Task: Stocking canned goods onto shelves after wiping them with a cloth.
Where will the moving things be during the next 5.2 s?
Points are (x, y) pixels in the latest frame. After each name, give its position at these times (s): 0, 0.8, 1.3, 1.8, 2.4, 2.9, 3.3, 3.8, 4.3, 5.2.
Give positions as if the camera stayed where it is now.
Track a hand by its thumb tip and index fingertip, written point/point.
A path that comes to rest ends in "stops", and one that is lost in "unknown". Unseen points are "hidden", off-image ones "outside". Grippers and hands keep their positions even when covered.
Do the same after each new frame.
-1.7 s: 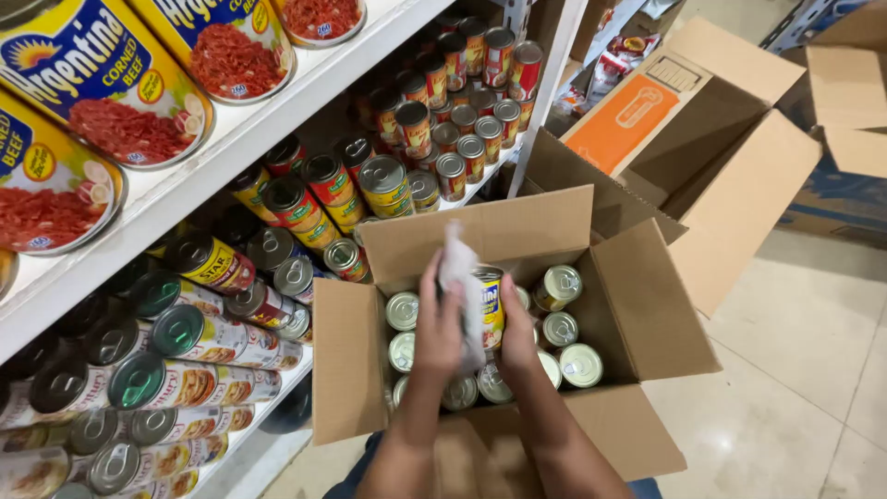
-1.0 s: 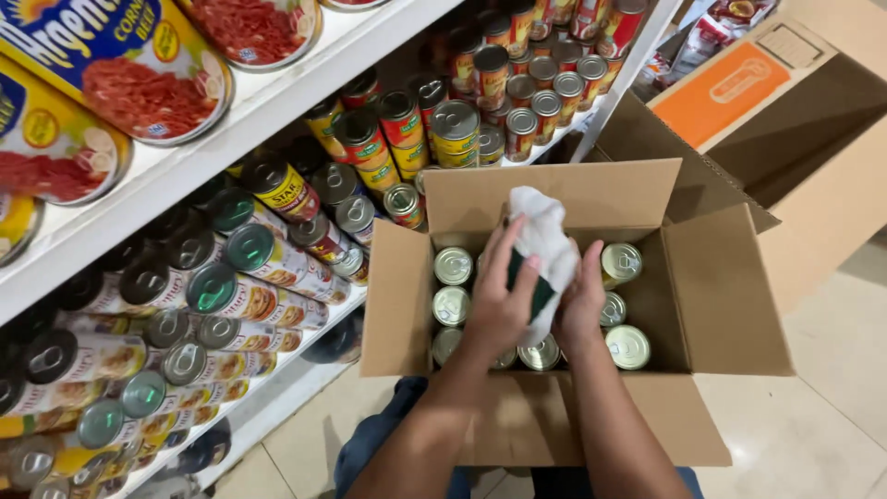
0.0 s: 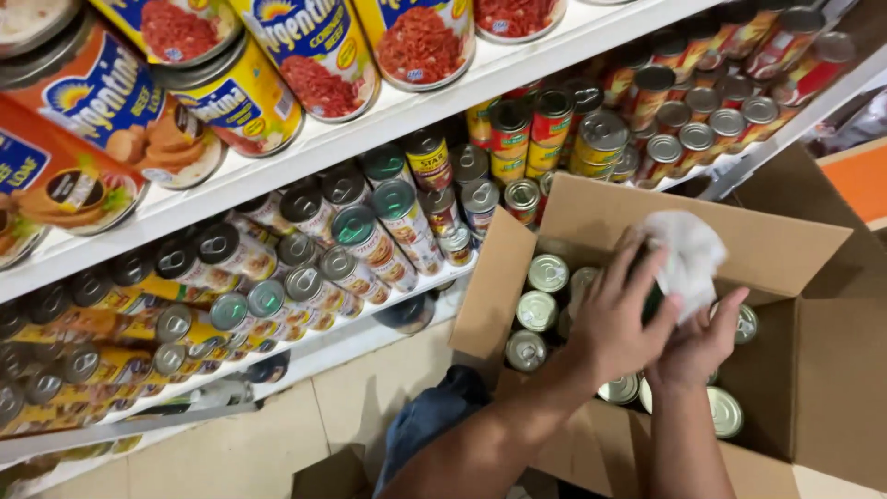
white wiping cloth with green pad: (679, 266) (686, 275) (697, 283) (672, 287) (671, 297) (700, 319) outside outside outside (634, 305)
yellow Argentina corned beef can: hidden hidden (694, 329) (685, 307) (686, 303) (716, 312) outside outside outside (704, 322)
left hand: (675, 297)/(662, 244) (684, 306)/(671, 241) (694, 313)/(671, 252) (668, 289)/(656, 245) (668, 283)/(663, 250) (712, 300)/(704, 269) outside outside outside (641, 282)/(642, 266)
right hand: (749, 293)/(689, 249) (701, 293)/(693, 263) (716, 289)/(692, 262) (689, 289)/(682, 266) (713, 285)/(693, 269) (757, 307)/(733, 293) outside outside outside (693, 334)/(733, 296)

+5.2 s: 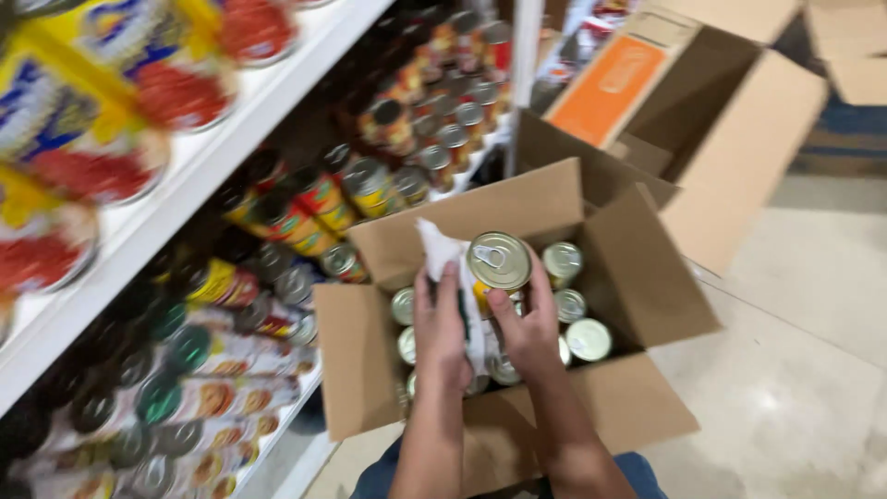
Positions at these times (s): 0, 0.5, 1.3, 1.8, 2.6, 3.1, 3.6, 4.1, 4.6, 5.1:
white wiping cloth with green pad: (452, 288) (432, 274) (481, 280) (440, 294) (429, 289) (458, 304) (425, 280) (431, 271) (422, 287) (449, 338)
yellow Argentina corned beef can: (498, 273) (492, 293) (507, 266) (469, 289) (479, 308) (467, 239) (472, 252) (485, 255) (453, 257) (436, 272)
left hand: (440, 269)/(444, 255) (430, 274)/(419, 255) (463, 273)/(457, 247) (419, 284)/(418, 260) (425, 285)/(409, 262) (433, 286)/(452, 266) (429, 279)/(429, 266) (439, 296)/(417, 265) (422, 281)/(409, 260) (395, 272)/(440, 259)
right hand: (491, 288)/(508, 242) (509, 279)/(491, 245) (519, 264)/(497, 246) (492, 264)/(462, 267) (486, 259)/(450, 266) (483, 246)/(497, 219) (471, 278)/(495, 243) (491, 274)/(493, 243) (514, 247)/(474, 249) (450, 296)/(457, 244)

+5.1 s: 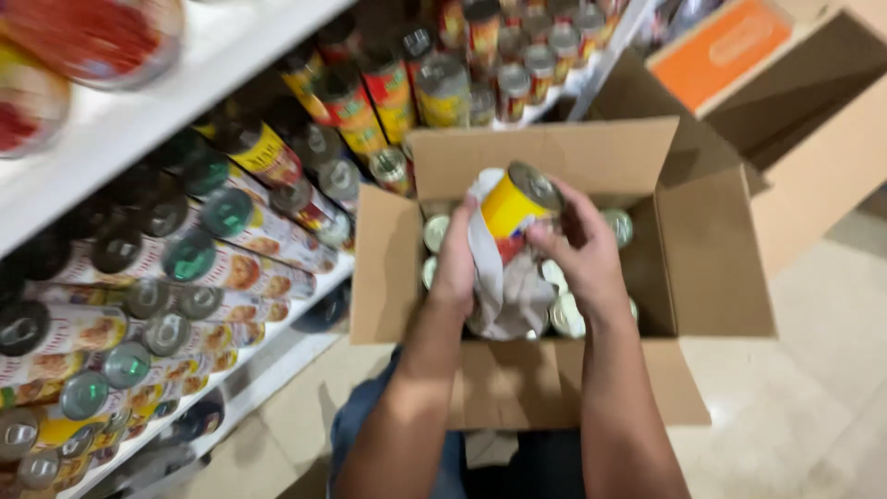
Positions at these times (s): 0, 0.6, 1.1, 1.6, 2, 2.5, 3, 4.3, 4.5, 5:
white wiping cloth with green pad: (502, 277) (501, 248) (499, 274) (506, 276) (505, 279) (510, 277) (507, 279) (509, 286) stops
yellow Argentina corned beef can: (518, 208) (513, 37) outside outside outside outside outside outside outside outside
left hand: (467, 196)/(512, 195) (451, 205)/(487, 195) (465, 238)/(486, 227) (471, 251)/(485, 234) (474, 253)/(491, 238) (481, 251)/(500, 236) (481, 250)/(499, 239) (491, 250)/(501, 242) (493, 251)/(503, 245) (498, 253)/(507, 248)
right hand: (531, 236)/(546, 185) (567, 61)/outside unknown

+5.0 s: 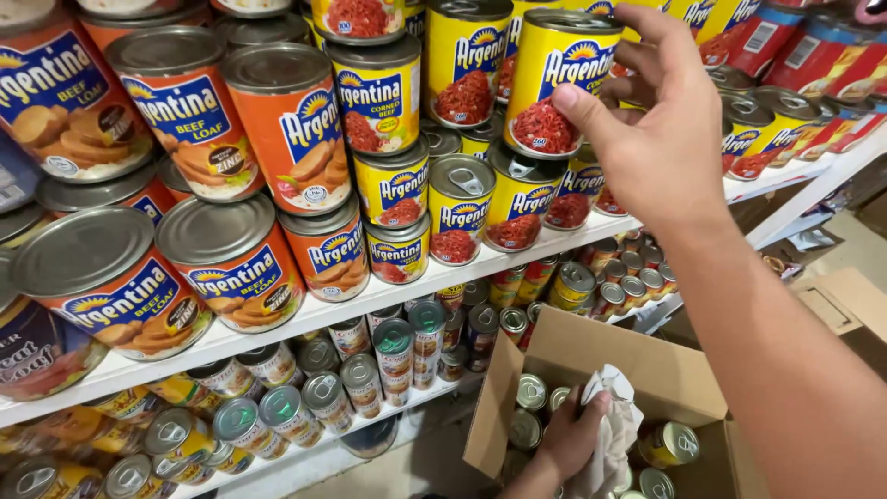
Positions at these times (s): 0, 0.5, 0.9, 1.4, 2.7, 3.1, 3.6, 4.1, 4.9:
white wiping cloth with green pad: (610, 427) (611, 427) (610, 429) (610, 430) (589, 375) (592, 380) (609, 367) (609, 405) (630, 388)
yellow Argentina corned beef can: (669, 445) (669, 445) (669, 445) (669, 445) (671, 423) (660, 428) (615, 398) (626, 411) (639, 392)
left hand: (603, 396)/(601, 395) (605, 395)/(606, 396) (603, 395)/(605, 397) (604, 396)/(603, 398) (582, 351)/(580, 342) (586, 359)/(584, 350) (580, 357)/(590, 357) (622, 387)/(629, 367) (615, 383)/(613, 370)
right hand: (561, 98)/(619, 15) (559, 93)/(616, 5) (566, 94)/(622, 6) (573, 95)/(636, 6) (643, 432)/(707, 422) (642, 433)/(675, 430) (660, 401)/(680, 377) (670, 396)/(648, 376) (683, 385)/(649, 360)

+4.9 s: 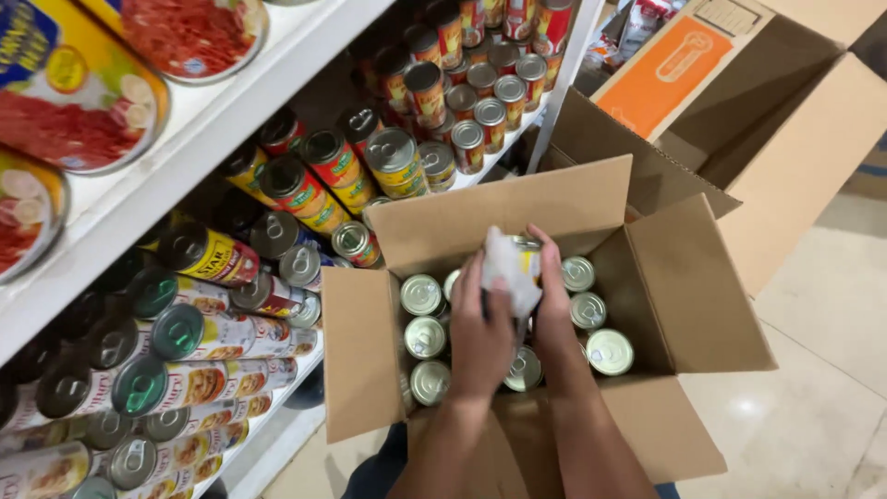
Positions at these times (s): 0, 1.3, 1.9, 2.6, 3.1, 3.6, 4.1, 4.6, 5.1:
white wiping cloth with green pad: (507, 274) (511, 289) (482, 284) (483, 276) (510, 253) (479, 284) (508, 254) (507, 261) (480, 273)
yellow Argentina corned beef can: (525, 270) (539, 276) (504, 281) (510, 272) (547, 283) (504, 279) (539, 279) (538, 263) (504, 276)
left hand: (484, 280)/(486, 260) (504, 281)/(482, 246) (468, 268)/(463, 238) (474, 276)/(461, 236) (517, 284)/(499, 237) (452, 259)/(462, 234) (528, 286)/(492, 236) (511, 280)/(479, 239) (457, 269)/(463, 236)
right hand: (559, 246)/(525, 227) (559, 251)/(510, 243) (550, 238)/(492, 234) (546, 238)/(490, 231) (576, 235)/(513, 221) (560, 233)/(486, 232) (542, 245)/(505, 223) (561, 232)/(517, 229) (517, 258)/(490, 254)

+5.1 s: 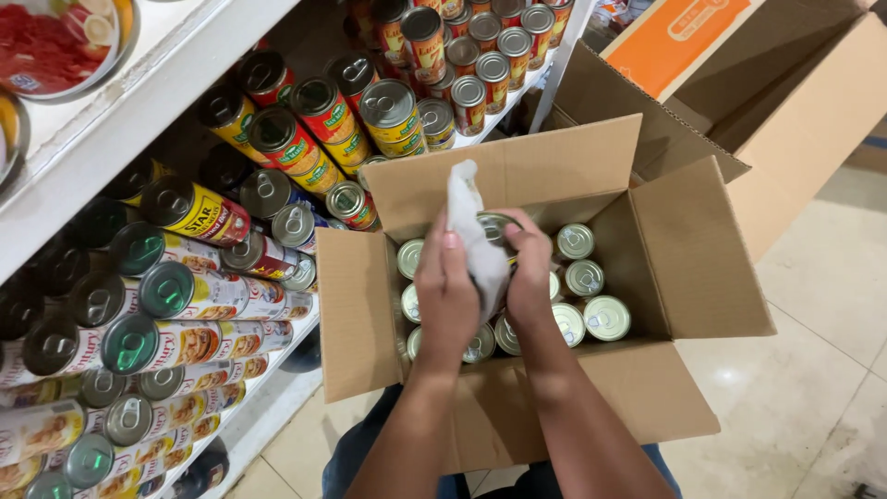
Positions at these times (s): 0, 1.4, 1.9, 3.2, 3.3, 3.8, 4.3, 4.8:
white wiping cloth with green pad: (474, 243) (478, 248) (498, 242) (517, 243) (501, 248) (532, 242) (522, 249) (516, 243)
yellow Argentina corned beef can: (499, 247) (503, 263) (526, 257) (547, 239) (525, 244) (556, 250) (550, 261) (532, 239)
left hand: (449, 238)/(456, 204) (450, 234)/(471, 210) (498, 253)/(475, 208) (524, 244)/(494, 207) (504, 240)/(480, 206) (517, 252)/(510, 218) (510, 247)/(513, 224) (507, 241)/(492, 209)
right hand: (513, 227)/(485, 222) (541, 225)/(500, 229) (556, 239)/(510, 232) (572, 219)/(520, 208) (549, 226)/(510, 215) (574, 229)/(549, 222) (576, 233)/(554, 229) (578, 231)/(522, 225)

